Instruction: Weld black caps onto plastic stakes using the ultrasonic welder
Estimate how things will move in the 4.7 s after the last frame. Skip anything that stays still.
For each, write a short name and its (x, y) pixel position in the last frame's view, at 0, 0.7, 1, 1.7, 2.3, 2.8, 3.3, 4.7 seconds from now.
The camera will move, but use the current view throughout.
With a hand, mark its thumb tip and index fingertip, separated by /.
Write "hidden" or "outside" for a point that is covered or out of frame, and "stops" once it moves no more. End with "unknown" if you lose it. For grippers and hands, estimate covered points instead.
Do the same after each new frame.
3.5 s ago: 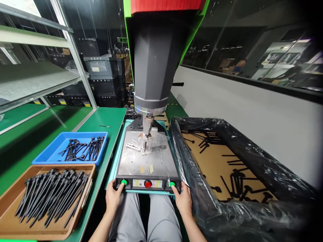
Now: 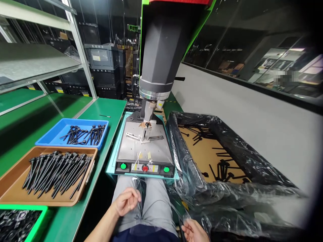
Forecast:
clear plastic film sheet: (159, 205) (151, 193) (150, 181) (149, 185) (149, 175) (144, 176) (145, 184) (143, 191)
left hand: (132, 191)/(135, 196) (133, 170)/(138, 171) (133, 169)/(138, 170) (132, 166)/(135, 168) (131, 170)/(128, 164) (124, 166)/(121, 161) (118, 168)/(115, 164) (123, 183)/(119, 183)

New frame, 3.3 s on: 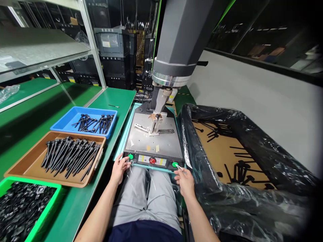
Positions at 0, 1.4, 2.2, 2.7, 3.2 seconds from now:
clear plastic film sheet: (151, 176) (149, 182) (150, 181) (147, 185) (147, 180)
left hand: (126, 158)/(123, 154) (129, 173)/(126, 172) (129, 169)/(125, 165) (126, 172)/(121, 166) (124, 175)/(119, 168)
right hand: (177, 168)/(180, 170) (176, 166)/(178, 165) (183, 175)/(183, 172) (178, 197)/(180, 195) (171, 142)/(169, 139)

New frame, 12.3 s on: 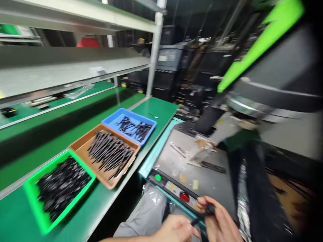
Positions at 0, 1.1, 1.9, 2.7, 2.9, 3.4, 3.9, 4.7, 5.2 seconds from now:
clear plastic film sheet: (154, 208) (154, 208) (154, 208) (154, 208) (154, 208) (171, 200) (184, 188) (199, 153) (197, 152)
black plastic stake with cap: (207, 212) (212, 145) (211, 146) (207, 146) stops
left hand: (193, 225)/(200, 241) (181, 214)/(181, 217) (181, 210)/(181, 211) (168, 157)/(162, 148) (164, 161)/(160, 152) (161, 163)/(158, 162) (171, 149)/(166, 148) (190, 120)/(186, 117) (189, 123)/(187, 122)
right hand: (211, 208)/(207, 191) (210, 145)/(209, 142) (210, 145)/(207, 140) (225, 200)/(234, 201) (222, 204)/(229, 200) (223, 206)/(218, 206) (254, 182)/(252, 182) (246, 139)/(249, 142) (237, 143)/(238, 145)

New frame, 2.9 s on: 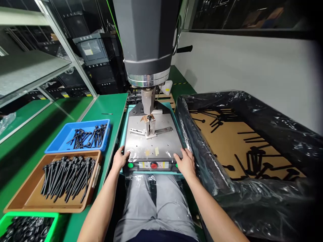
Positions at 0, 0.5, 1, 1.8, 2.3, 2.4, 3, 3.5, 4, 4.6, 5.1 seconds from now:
clear plastic film sheet: (153, 177) (152, 176) (150, 160) (151, 126) (151, 126) (151, 126) (151, 128) (150, 131) stops
left hand: (129, 151)/(124, 145) (126, 155)/(125, 155) (121, 141)/(119, 142) (129, 107)/(127, 105) (133, 109)/(131, 109) (133, 109)/(132, 110) (133, 110)/(131, 113) (115, 142)/(113, 141) (130, 164)/(123, 160) (130, 167)/(123, 160) (130, 168)/(123, 160)
right hand: (175, 154)/(179, 148) (173, 156)/(171, 158) (175, 130)/(177, 130) (169, 102)/(171, 103) (168, 106)/(169, 108) (168, 107)/(169, 108) (168, 110)/(170, 112) (185, 143)/(185, 140) (181, 166)/(188, 158) stops

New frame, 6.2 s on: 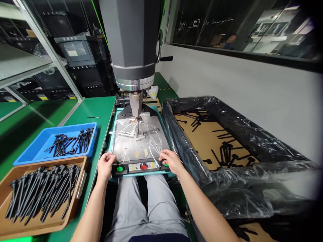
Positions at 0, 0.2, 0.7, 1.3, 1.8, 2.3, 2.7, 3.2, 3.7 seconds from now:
clear plastic film sheet: (137, 141) (139, 146) (145, 195) (147, 197) (149, 199) stops
black plastic stake with cap: (137, 122) (137, 122) (137, 122) (137, 122) (137, 122) (138, 121) (138, 121) (142, 132) (144, 182)
left hand: (116, 155)/(112, 153) (114, 164)/(110, 166) (120, 199)/(114, 206) (123, 210)/(119, 214) (116, 201)/(110, 197) (116, 202)/(112, 197) (118, 200)/(116, 197) (119, 199)/(118, 193) (141, 197)/(137, 180)
right hand: (160, 153)/(160, 153) (163, 157)/(163, 160) (174, 185)/(169, 180) (173, 185)/(173, 181) (161, 162)/(159, 160) (140, 121)/(137, 118) (138, 121)/(137, 119) (143, 133)/(142, 128) (143, 189)/(145, 178)

